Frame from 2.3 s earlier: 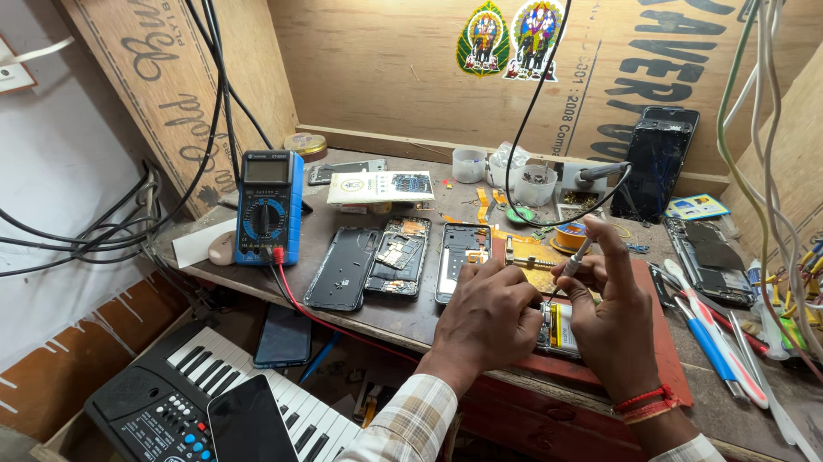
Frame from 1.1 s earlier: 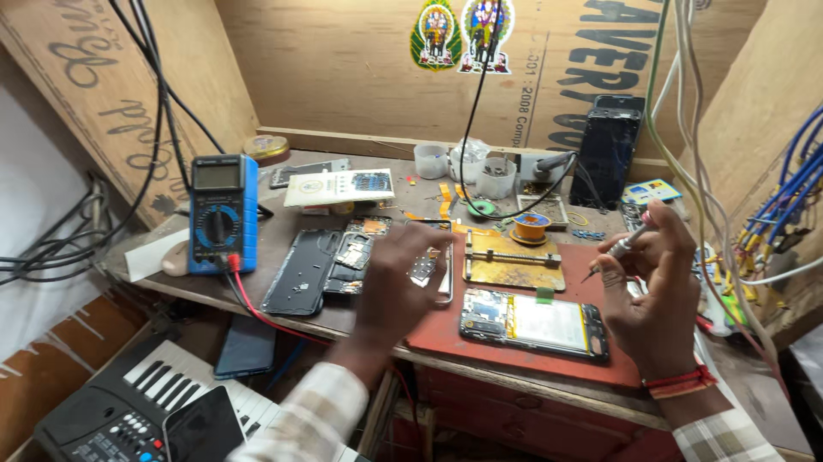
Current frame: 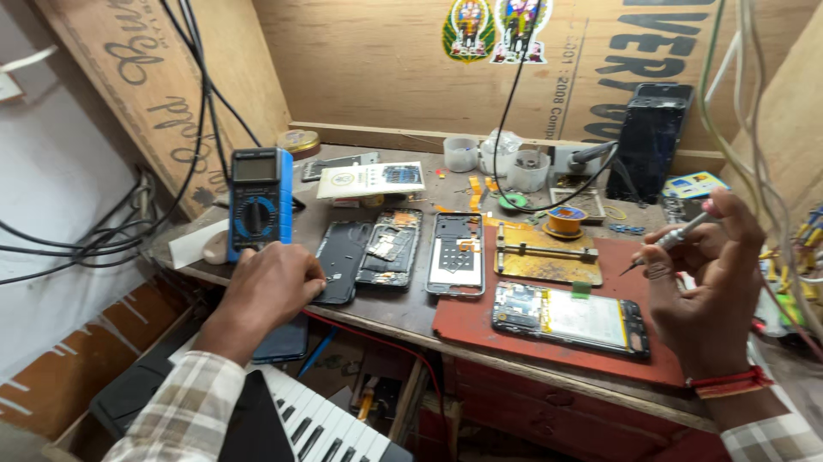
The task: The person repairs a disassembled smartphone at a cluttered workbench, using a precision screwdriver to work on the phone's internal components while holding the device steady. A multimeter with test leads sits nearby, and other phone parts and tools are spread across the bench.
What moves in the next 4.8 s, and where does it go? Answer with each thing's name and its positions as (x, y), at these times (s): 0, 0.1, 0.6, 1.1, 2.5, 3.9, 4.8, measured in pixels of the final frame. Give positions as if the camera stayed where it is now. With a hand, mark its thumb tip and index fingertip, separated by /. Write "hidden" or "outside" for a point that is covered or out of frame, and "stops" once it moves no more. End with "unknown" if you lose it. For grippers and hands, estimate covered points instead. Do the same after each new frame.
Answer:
silver precision screwdriver with pink cap: (669, 240) (669, 239) (673, 238) (681, 237) (675, 236) (680, 237) (669, 292)
left hand: (322, 284)/(318, 284) (322, 286)/(318, 287) (359, 262)/(352, 263) (638, 340)/(632, 336) (618, 348)/(626, 344) (620, 356)/(624, 349) (609, 336)/(603, 336)
right hand: (648, 246)/(715, 194) (649, 246)/(716, 191) (653, 243)/(720, 190) (661, 241)/(733, 190) (651, 242)/(730, 187) (661, 242)/(738, 189) (648, 309)/(697, 240)

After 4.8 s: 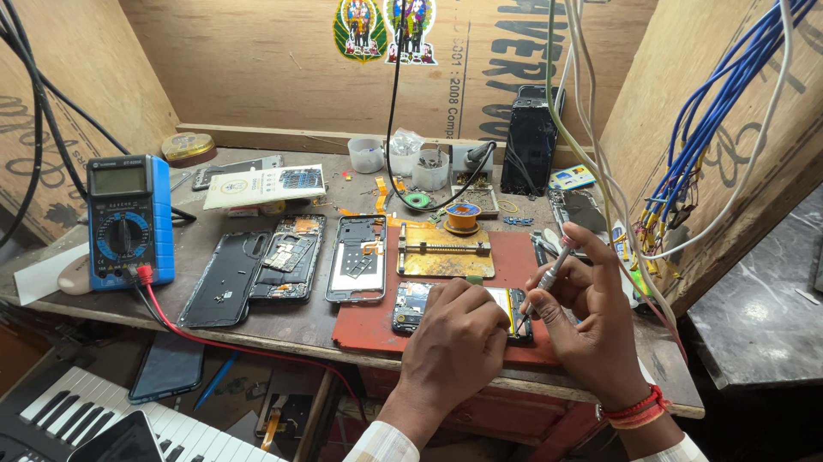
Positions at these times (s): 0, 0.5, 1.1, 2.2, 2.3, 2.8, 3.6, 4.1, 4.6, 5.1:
silver precision screwdriver with pink cap: (548, 278) (548, 280) (550, 281) (553, 279) (552, 280) (555, 280) (552, 282) (552, 282) (552, 282) (566, 275)
left hand: (501, 325)/(496, 326) (502, 328)/(497, 325) (502, 327)/(497, 326) (501, 328)/(499, 329) (501, 328)/(499, 330) (503, 329)/(501, 330) (503, 329)/(499, 331) (502, 330)/(500, 332) (506, 345)/(517, 339) (509, 342)/(516, 343)
right hand: (533, 296)/(567, 229) (532, 297)/(568, 230) (535, 297)/(569, 231) (551, 289)/(574, 230) (551, 289)/(573, 231) (552, 284)/(571, 238) (550, 285)/(567, 239) (549, 284)/(568, 240) (550, 284)/(569, 240) (562, 280)/(593, 229)

